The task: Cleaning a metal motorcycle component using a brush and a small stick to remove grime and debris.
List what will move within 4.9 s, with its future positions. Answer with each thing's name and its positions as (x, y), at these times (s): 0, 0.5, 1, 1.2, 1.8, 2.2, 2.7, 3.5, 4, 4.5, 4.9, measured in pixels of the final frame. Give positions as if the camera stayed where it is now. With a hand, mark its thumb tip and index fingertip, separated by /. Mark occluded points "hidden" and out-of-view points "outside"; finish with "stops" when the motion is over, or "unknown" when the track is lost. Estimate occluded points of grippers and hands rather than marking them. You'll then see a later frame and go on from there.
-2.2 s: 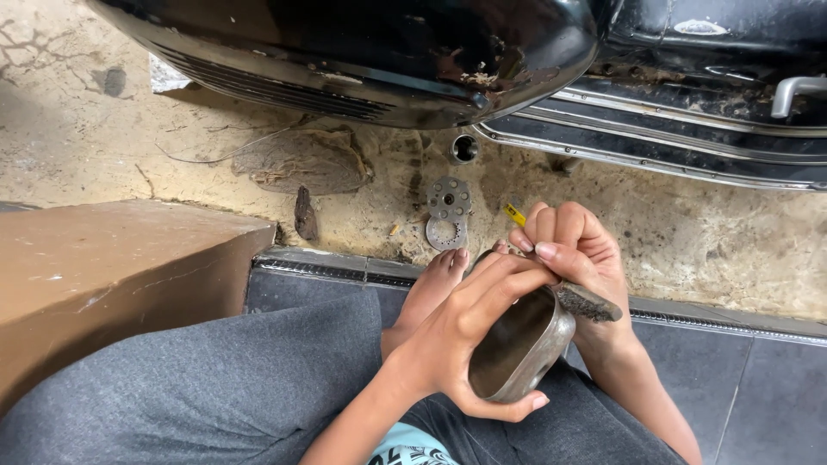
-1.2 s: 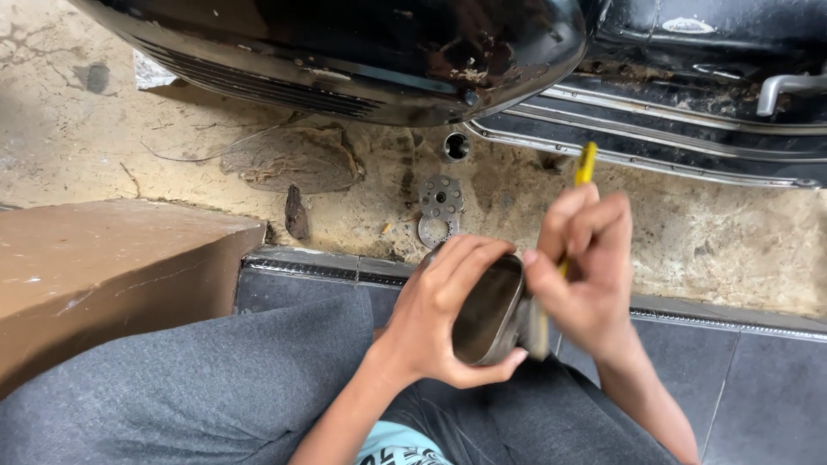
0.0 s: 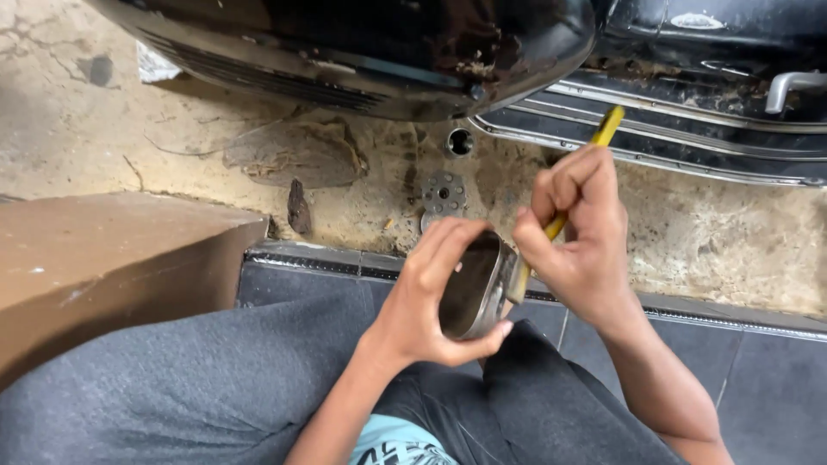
oval metal cover: (476, 285) (472, 285) (478, 288) (470, 285) (470, 279) (461, 278) (462, 274) (462, 273) (461, 268) (461, 264) (467, 263)
yellow-handled wire brush: (563, 209) (562, 208) (573, 213) (543, 235) (559, 208) (543, 238) (532, 259) (538, 240) (534, 237) (541, 233) (551, 207)
left hand: (503, 325)/(491, 228) (502, 322)/(491, 225) (505, 329)/(499, 227) (497, 338)/(495, 227) (493, 321)/(491, 223) (491, 328)/(489, 227) (481, 305)/(488, 225) (491, 319)/(487, 218) (493, 320)/(492, 215) (487, 313)/(487, 208) (492, 305)/(481, 207)
right hand: (527, 215)/(563, 198) (526, 211)/(561, 199) (540, 216)/(576, 202) (502, 249)/(533, 245) (519, 218)/(551, 207) (494, 241)/(532, 270) (482, 272)/(514, 280) (495, 249)/(520, 251) (486, 239)/(512, 272) (492, 233)/(515, 264) (513, 210)/(535, 203)

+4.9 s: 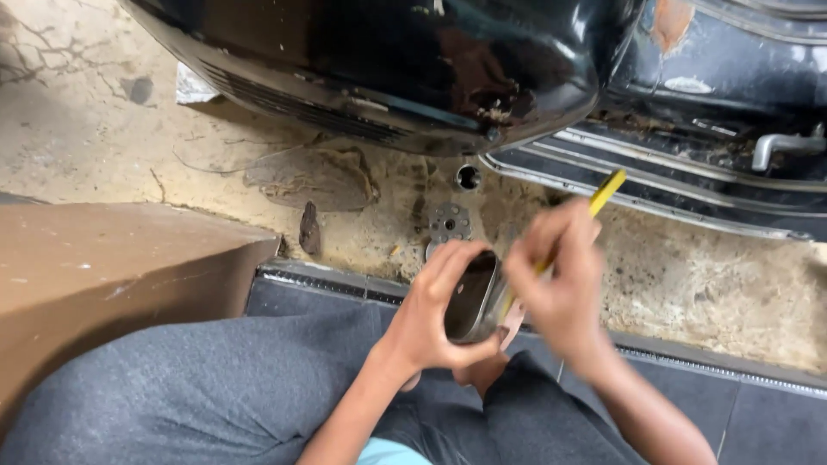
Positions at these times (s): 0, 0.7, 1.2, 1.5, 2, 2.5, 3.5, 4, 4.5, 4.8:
yellow-handled wire brush: (557, 251) (571, 230) (570, 241) (578, 233) (576, 236) (563, 229) (555, 224) (534, 257) (549, 244) (550, 247)
right hand: (521, 251)/(543, 247) (535, 217)/(568, 240) (533, 231)/(553, 256) (537, 218)/(561, 249) (537, 221)/(559, 254) (530, 217)/(547, 249) (520, 218)/(552, 233) (497, 253)/(526, 264) (521, 245)/(545, 242) (522, 247)/(551, 246)

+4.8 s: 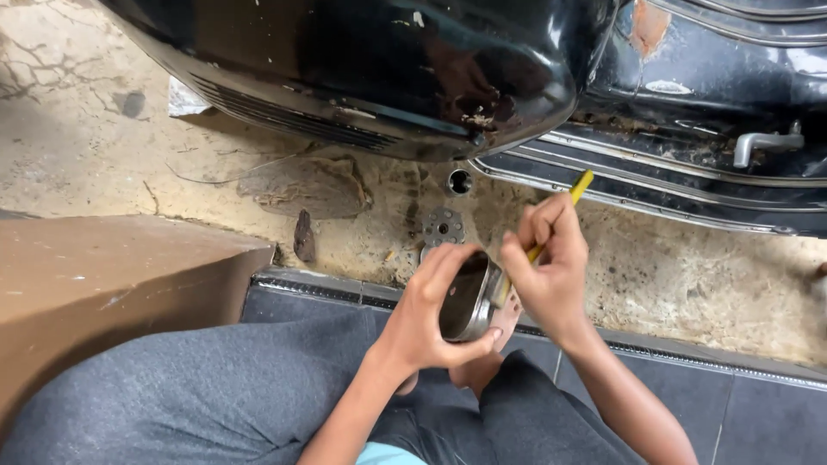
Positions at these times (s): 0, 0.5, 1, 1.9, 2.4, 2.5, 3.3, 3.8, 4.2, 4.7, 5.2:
oval metal cover: (469, 298) (470, 295) (469, 298) (468, 301) (486, 306) (486, 307) (477, 302) (471, 300) (475, 304) (478, 304) (470, 310)
yellow-handled wire brush: (540, 240) (541, 239) (541, 248) (509, 294) (554, 292) (558, 288) (561, 236) (544, 273) (558, 241) (546, 253) (532, 279)
left hand: (494, 337)/(483, 250) (490, 333)/(479, 247) (496, 342)/(484, 252) (487, 338)/(491, 257) (512, 343)/(502, 258) (511, 344)/(502, 259) (502, 339)/(491, 253) (499, 333)/(490, 254) (501, 338)/(491, 259) (503, 343)/(494, 258) (496, 348)/(497, 265)
right hand: (513, 241)/(540, 240) (512, 240)/(537, 238) (504, 238)/(539, 257) (469, 304)/(496, 309) (528, 296)/(567, 295) (530, 291)/(562, 288) (529, 236)/(548, 235) (505, 276)/(529, 287) (528, 237)/(555, 233) (519, 257)/(542, 250) (498, 285)/(521, 282)

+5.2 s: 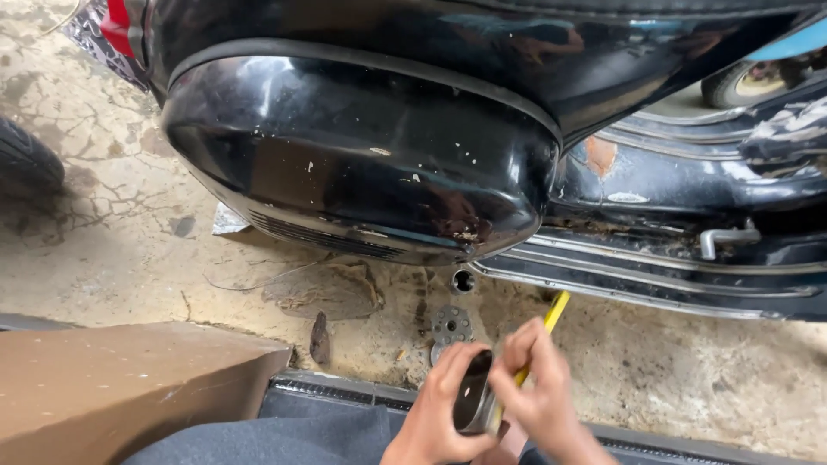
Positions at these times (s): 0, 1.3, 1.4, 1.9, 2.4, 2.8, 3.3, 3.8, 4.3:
yellow-handled wire brush: (527, 363) (522, 352) (527, 330) (519, 343) (518, 354) (515, 355) (528, 334) (515, 354) (517, 368)
left hand: (500, 430)/(495, 350) (500, 425)/(490, 348) (498, 419)/(482, 344) (496, 421)/(483, 344) (496, 425)/(482, 349) (493, 425)/(476, 348) (496, 422)/(483, 346) (492, 421)/(479, 342) (494, 425)/(485, 349)
right hand: (499, 369)/(517, 366) (496, 362)/(511, 362) (504, 331)/(518, 325) (498, 345)/(512, 338) (494, 359)/(508, 350) (490, 361)/(506, 357) (505, 335)/(523, 332) (492, 360)/(511, 355) (489, 374)/(508, 371)

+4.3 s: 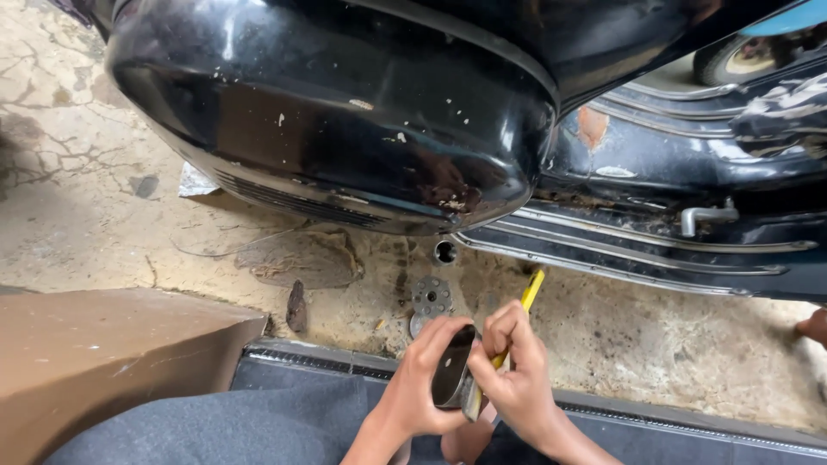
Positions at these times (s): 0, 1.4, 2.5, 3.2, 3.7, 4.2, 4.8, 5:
oval metal cover: (455, 368) (452, 363) (451, 358) (454, 360) (454, 358) (471, 392) (467, 392) (461, 377)
yellow-handled wire brush: (504, 345) (508, 341) (515, 320) (527, 301) (512, 323) (530, 326) (527, 343) (526, 340)
left hand: (479, 402)/(473, 326) (473, 395)/(468, 321) (476, 391)/(460, 315) (480, 393)/(466, 318) (480, 398)/(467, 315) (490, 445)/(493, 335) (480, 446)/(492, 336) (444, 409)/(484, 327)
right hand: (475, 351)/(495, 348) (477, 346)/(493, 351) (486, 321)/(497, 321) (498, 300)/(513, 298) (482, 330)/(501, 324) (513, 312)/(544, 298) (513, 322)/(545, 317) (509, 324)/(546, 323)

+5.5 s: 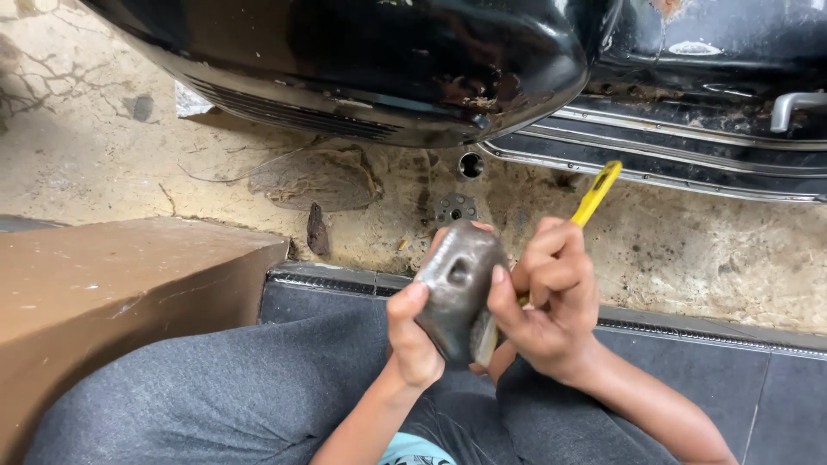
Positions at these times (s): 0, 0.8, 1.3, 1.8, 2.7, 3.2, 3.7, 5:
oval metal cover: (459, 292) (467, 282) (486, 296) (487, 284) (490, 280) (491, 280) (481, 275) (471, 271)
yellow-handled wire brush: (543, 267) (562, 260) (594, 268) (594, 257) (619, 206) (624, 199) (611, 201) (584, 233)
left hand: (420, 287)/(485, 227) (438, 312)/(508, 205) (464, 344)/(530, 207) (480, 333)/(533, 205) (496, 339)/(538, 204) (498, 333)/(533, 200) (476, 325)/(523, 200) (464, 316)/(509, 196)
right hand: (502, 273)/(535, 289) (521, 259)/(561, 271) (563, 261)/(619, 284) (564, 256)/(619, 274) (596, 195)/(646, 207) (585, 188)/(646, 194) (582, 191)/(632, 189) (556, 220)/(603, 237)

